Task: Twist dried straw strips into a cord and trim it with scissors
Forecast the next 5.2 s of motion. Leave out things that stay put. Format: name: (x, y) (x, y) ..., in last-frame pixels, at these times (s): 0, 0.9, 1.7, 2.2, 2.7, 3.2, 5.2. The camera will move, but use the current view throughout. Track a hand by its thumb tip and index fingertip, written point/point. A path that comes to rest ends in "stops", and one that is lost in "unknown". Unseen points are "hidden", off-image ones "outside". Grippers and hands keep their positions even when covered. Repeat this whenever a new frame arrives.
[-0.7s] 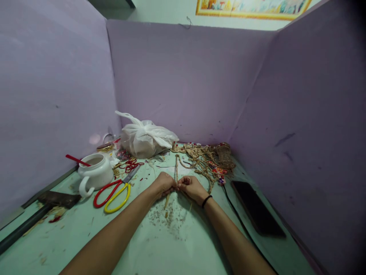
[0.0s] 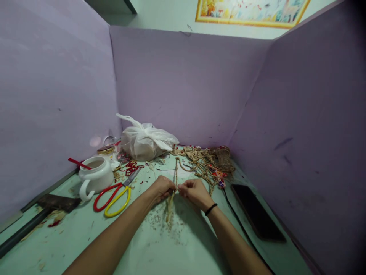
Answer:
right hand: (180, 188)/(182, 192) (179, 192)/(179, 191) (178, 193)/(179, 192) (179, 197)/(178, 200) (178, 192)/(178, 194) (180, 193)/(179, 192) (151, 161)/(153, 164)

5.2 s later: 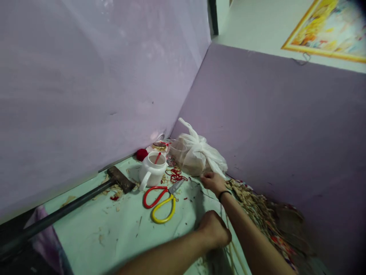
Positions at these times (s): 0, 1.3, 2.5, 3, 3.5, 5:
twisted straw cord: (222, 216) (231, 229) (232, 229) (235, 230) (235, 230) (232, 228)
right hand: (201, 179)/(203, 183) (250, 236)/(240, 235) (235, 240)/(229, 240) (248, 248)/(242, 243) (254, 268)/(239, 242) (234, 238)/(238, 242)

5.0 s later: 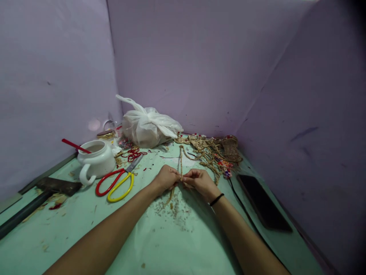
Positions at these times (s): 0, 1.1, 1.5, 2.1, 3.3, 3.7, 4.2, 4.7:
left hand: (183, 178)/(180, 183) (182, 179)/(182, 181) (181, 180)/(181, 184) (179, 180)/(180, 182) (180, 180)/(178, 183) (179, 180)/(178, 185) (181, 188)/(182, 190) (185, 180)/(185, 175)
right hand: (181, 179)/(186, 180) (187, 182)/(188, 184) (186, 180)/(183, 182) (191, 193)/(179, 183) (180, 180)/(182, 182) (182, 179)/(182, 182) (183, 180)/(184, 180) (185, 178)/(186, 178)

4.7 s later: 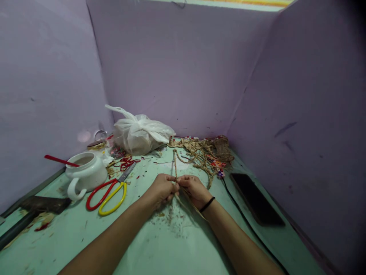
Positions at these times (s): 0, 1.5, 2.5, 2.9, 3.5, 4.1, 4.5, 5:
left hand: (177, 185)/(178, 180) (176, 188)/(176, 189) (175, 192)/(176, 195) unknown
right hand: (177, 183)/(178, 184) (178, 195)/(175, 198) (176, 188)/(177, 190) (177, 190)/(177, 190) (175, 190)/(175, 189) (179, 196)/(175, 199) (181, 178)/(180, 185) (176, 190)/(176, 192)

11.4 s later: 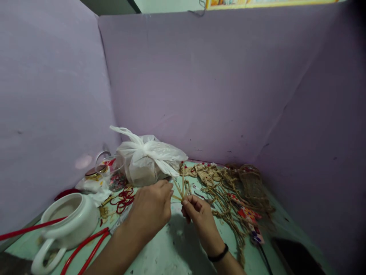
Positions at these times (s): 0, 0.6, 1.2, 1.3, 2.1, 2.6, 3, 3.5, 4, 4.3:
twisted straw cord: (184, 196) (179, 207) (190, 203) (188, 206) (184, 195) (188, 195) (189, 192) (188, 197) (187, 202) (188, 194)
left hand: (169, 192)/(173, 192) (169, 186)/(169, 186) (178, 233)/(179, 241) (177, 230)/(177, 237) (185, 201)/(183, 207) (186, 202)/(189, 212) (187, 199)/(187, 209) (187, 193)/(184, 205) (184, 196)/(185, 201) (181, 190)/(181, 194)
right hand: (182, 199)/(184, 207) (181, 210)/(180, 216) (178, 225)/(176, 230) (173, 234)/(173, 244) (183, 200)/(183, 198) (188, 198)/(192, 198) (185, 201)/(187, 203) (187, 203)/(189, 203) (187, 208)/(188, 206) (190, 200)/(193, 200)

